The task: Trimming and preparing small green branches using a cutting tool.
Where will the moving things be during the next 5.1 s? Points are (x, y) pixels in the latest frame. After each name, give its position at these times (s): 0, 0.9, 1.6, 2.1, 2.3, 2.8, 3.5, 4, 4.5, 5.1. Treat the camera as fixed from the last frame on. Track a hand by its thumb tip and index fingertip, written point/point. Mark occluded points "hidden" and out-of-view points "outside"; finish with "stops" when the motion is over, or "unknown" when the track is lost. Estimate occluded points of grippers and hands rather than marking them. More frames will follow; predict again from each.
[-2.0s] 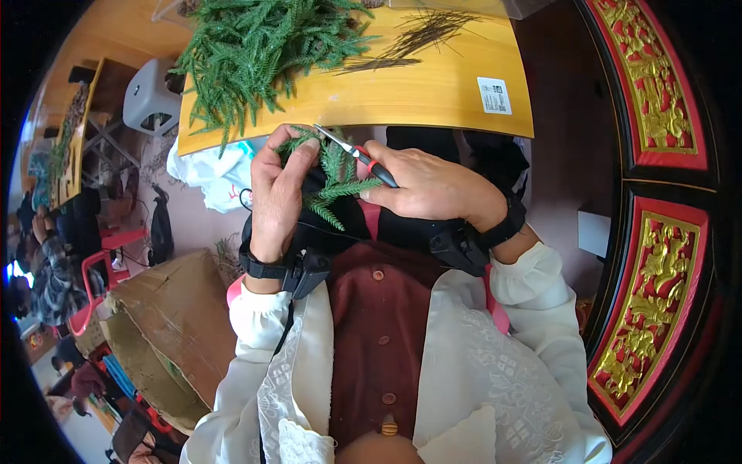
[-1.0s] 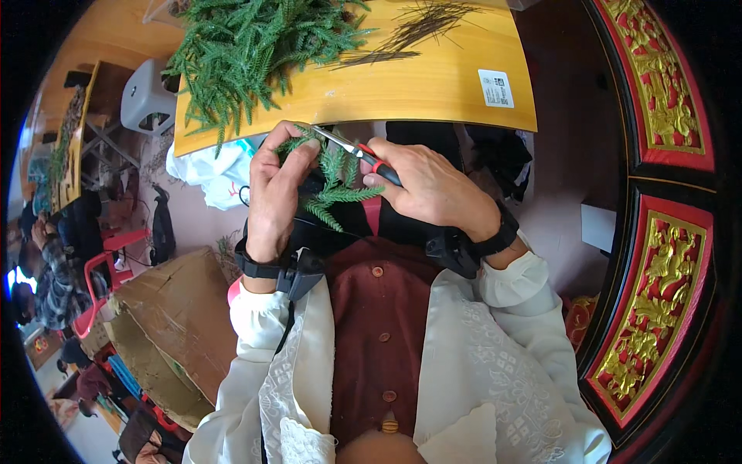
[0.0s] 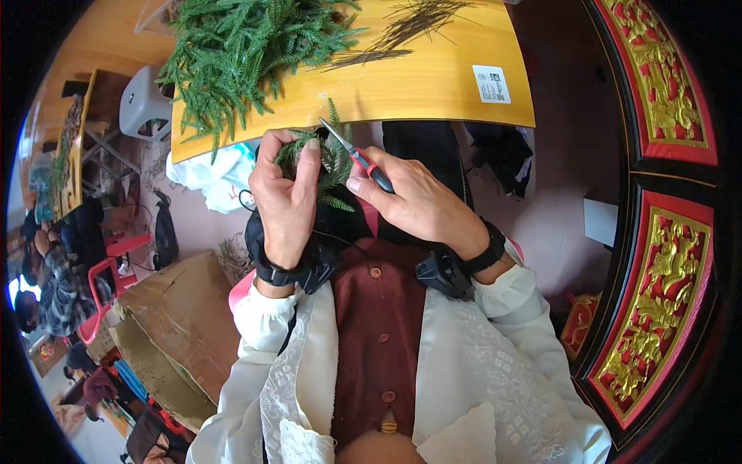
red and black needle-nose pliers: (358, 158) (374, 148) (380, 149) (392, 141) (392, 142) (393, 149) (399, 146) (409, 144) (455, 124) (580, 76)
green sprig bundle with pine cone: (325, 162) (339, 156) (345, 165) (349, 166) (351, 165) (354, 170) (353, 171) (361, 168) (389, 150) (437, 54)
left hand: (313, 142)/(305, 143) (352, 135)/(346, 124) (354, 132)/(353, 123) (356, 123)/(360, 123) (357, 120)/(364, 120) (367, 123)/(374, 128) (370, 118)/(380, 123) (387, 128)/(391, 122) (473, 88)/(459, 75) unknown
right hand: (352, 184)/(364, 173) (381, 168)/(390, 153) (390, 166)/(400, 149) (402, 159)/(410, 147) (404, 160)/(412, 146) (413, 169)/(420, 150) (418, 165)/(424, 148) (432, 160)/(440, 148) (511, 142)/(523, 121) (659, 96)/(641, 98)

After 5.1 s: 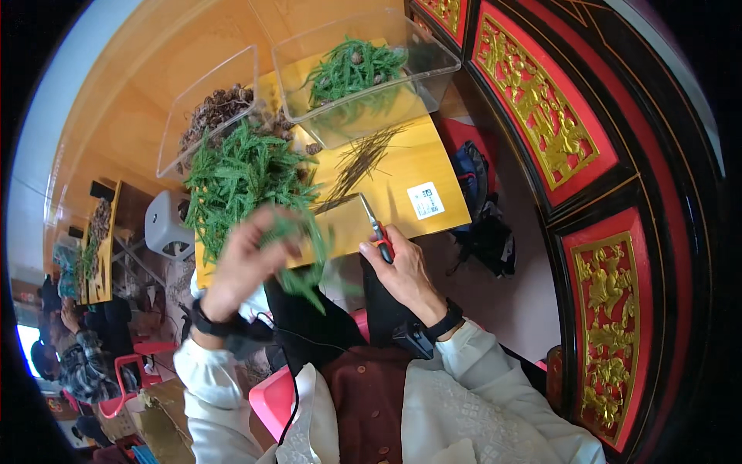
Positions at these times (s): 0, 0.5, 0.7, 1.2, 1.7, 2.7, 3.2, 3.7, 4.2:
red and black needle-nose pliers: (378, 229) (394, 208) (418, 192) (417, 181) (412, 182) (410, 182) (417, 184) stops
green sprig bundle with pine cone: (301, 253) (362, 88) (362, 88) (362, 88) (362, 88) (362, 88) hidden hidden hidden
thin brown wire: hidden hidden hidden hidden hidden (396, 202) (361, 200) (380, 190) (386, 189)
left hand: (293, 241)/(295, 219) (357, 216)/(358, 207) (351, 222)/(348, 210) (375, 193)/(369, 177) (394, 198)/(385, 181) (392, 228)/(397, 214) (349, 201)/(349, 203) (332, 163)/(332, 159) (339, 153)/(338, 153)
right hand: (361, 247)/(376, 242) (396, 218)/(415, 198) (410, 208)/(426, 187) (408, 188)/(424, 168) (409, 186)/(422, 165) (411, 186)/(421, 169) (373, 205)/(373, 206) (390, 198)/(390, 194) (398, 197)/(396, 193)

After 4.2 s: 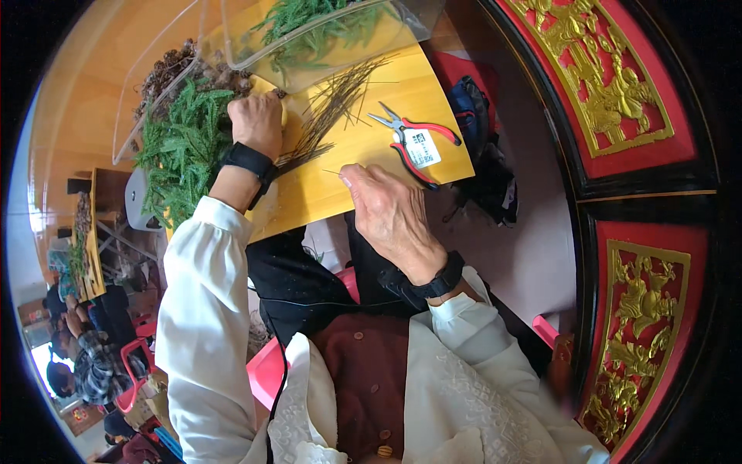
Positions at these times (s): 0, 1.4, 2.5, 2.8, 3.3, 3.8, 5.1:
thin brown wire: (333, 173) (328, 161) (299, 163) (323, 156) (314, 177) (265, 212) (281, 225)
small brown pine cone: hidden hidden (319, 170) (334, 163) (325, 173) (282, 202) (294, 209)
loose green fir sprig: hidden hidden (278, 142) (226, 104) (270, 122) stops
left hand: (268, 112)/(266, 111) (235, 120)/(227, 98) (261, 199)/(262, 190) (233, 152)/(233, 136) (252, 179)/(248, 172) (243, 227)/(254, 207) (266, 229)/(273, 211)
right hand: (356, 185)/(352, 177) (347, 176)/(346, 168) (293, 184)/(293, 193) (317, 173)/(317, 179) (300, 194)/(309, 176) (274, 225)/(277, 212) (291, 228)/(289, 220)

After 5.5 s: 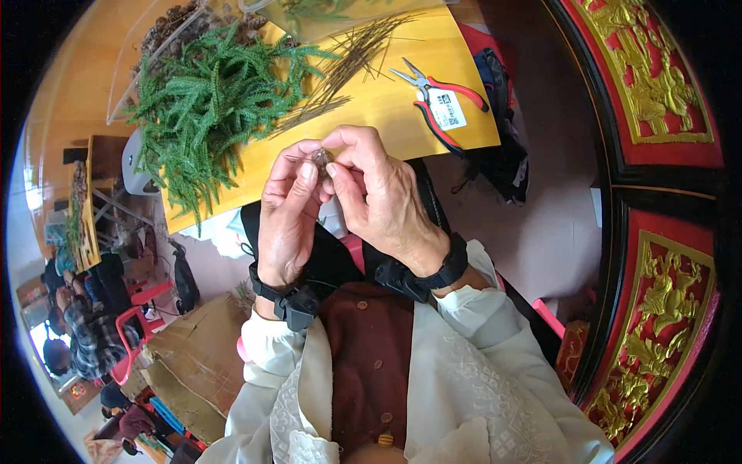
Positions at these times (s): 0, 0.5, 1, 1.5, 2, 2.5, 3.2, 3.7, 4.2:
thin brown wire: (323, 161) (307, 167) (295, 164) (302, 161) (309, 155) (313, 169) (305, 171) (315, 175) (310, 177)
small brown pine cone: (321, 160) (294, 161) (296, 165) (300, 167) (315, 161) (308, 168) (303, 175) (310, 175) (314, 184)
left hand: (309, 163)/(317, 143) (280, 164)/(291, 142) (275, 163)/(298, 140) (283, 165)/(309, 141) (290, 160)/(311, 143) (286, 165)/(297, 150) (282, 168)/(296, 160) (288, 170)/(301, 158) (290, 169)/(308, 168)
right hand: (336, 166)/(332, 141) (325, 172)/(326, 165) (330, 171)/(331, 164) (333, 168)/(335, 163) (340, 168)/(343, 160) (332, 181)/(333, 173) (337, 179)/(337, 174) (342, 183)/(343, 183) (347, 180)/(349, 180)

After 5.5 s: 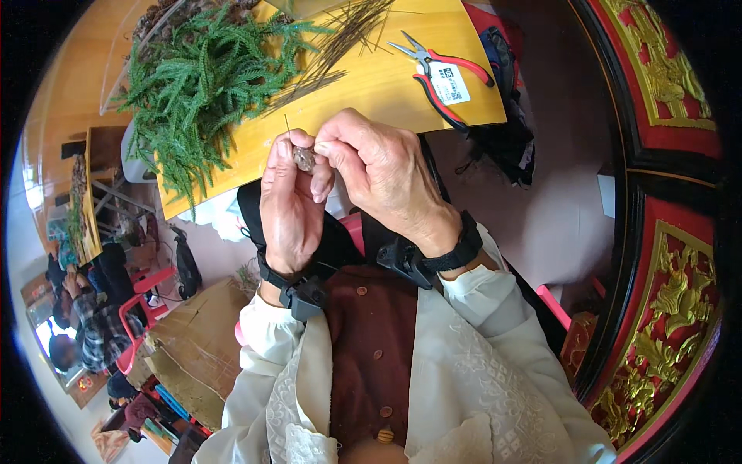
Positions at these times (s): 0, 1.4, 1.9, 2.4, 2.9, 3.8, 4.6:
thin brown wire: (292, 139) (303, 151) (276, 160) (282, 150) (283, 150) (329, 166) (296, 158)
small brown pine cone: (304, 158) (318, 178) (289, 173) (295, 162) (299, 161) (333, 181) (302, 180)
left hand: (277, 145)/(306, 141) (306, 163)/(324, 161) (264, 162)/(282, 157) (268, 155)/(284, 144) (276, 157)/(304, 135) (322, 170)/(340, 166) (286, 166)/(307, 162)
right hand: (330, 144)/(333, 146) (334, 129)/(324, 136) (313, 157)/(313, 156) (319, 152)/(322, 150) (317, 148)/(316, 156) (325, 152)/(320, 156) (326, 157)/(327, 157)

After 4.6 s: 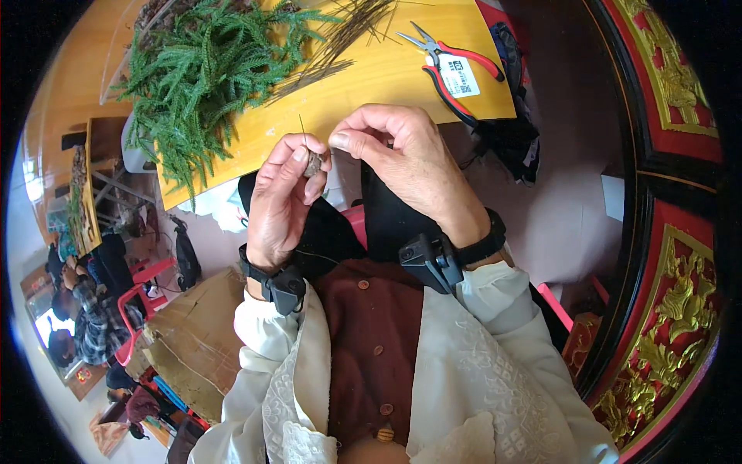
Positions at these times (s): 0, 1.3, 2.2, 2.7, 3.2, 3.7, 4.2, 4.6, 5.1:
thin brown wire: (306, 139) (317, 139) (294, 147) (298, 141) (297, 144) (288, 143) (296, 115) (293, 108) (277, 146)
small brown pine cone: (312, 164) hidden hidden hidden hidden hidden (267, 159) (270, 137) (275, 133)
left hand: (295, 147)/(318, 144) (219, 141)/(245, 153) (283, 143)/(289, 148) (279, 141)/(295, 145) (272, 138)/(292, 139) (264, 138)/(282, 142) (232, 144)/(269, 124) (250, 142)/(260, 121) (265, 148)/(256, 117)
right hand: (340, 138)/(340, 140) (342, 153)/(340, 152) (314, 154)/(310, 144) (318, 150)/(307, 152) (318, 153)/(308, 160) (320, 145)/(316, 154) (335, 129)/(324, 127) (328, 125)/(325, 121) (318, 146)/(316, 142)

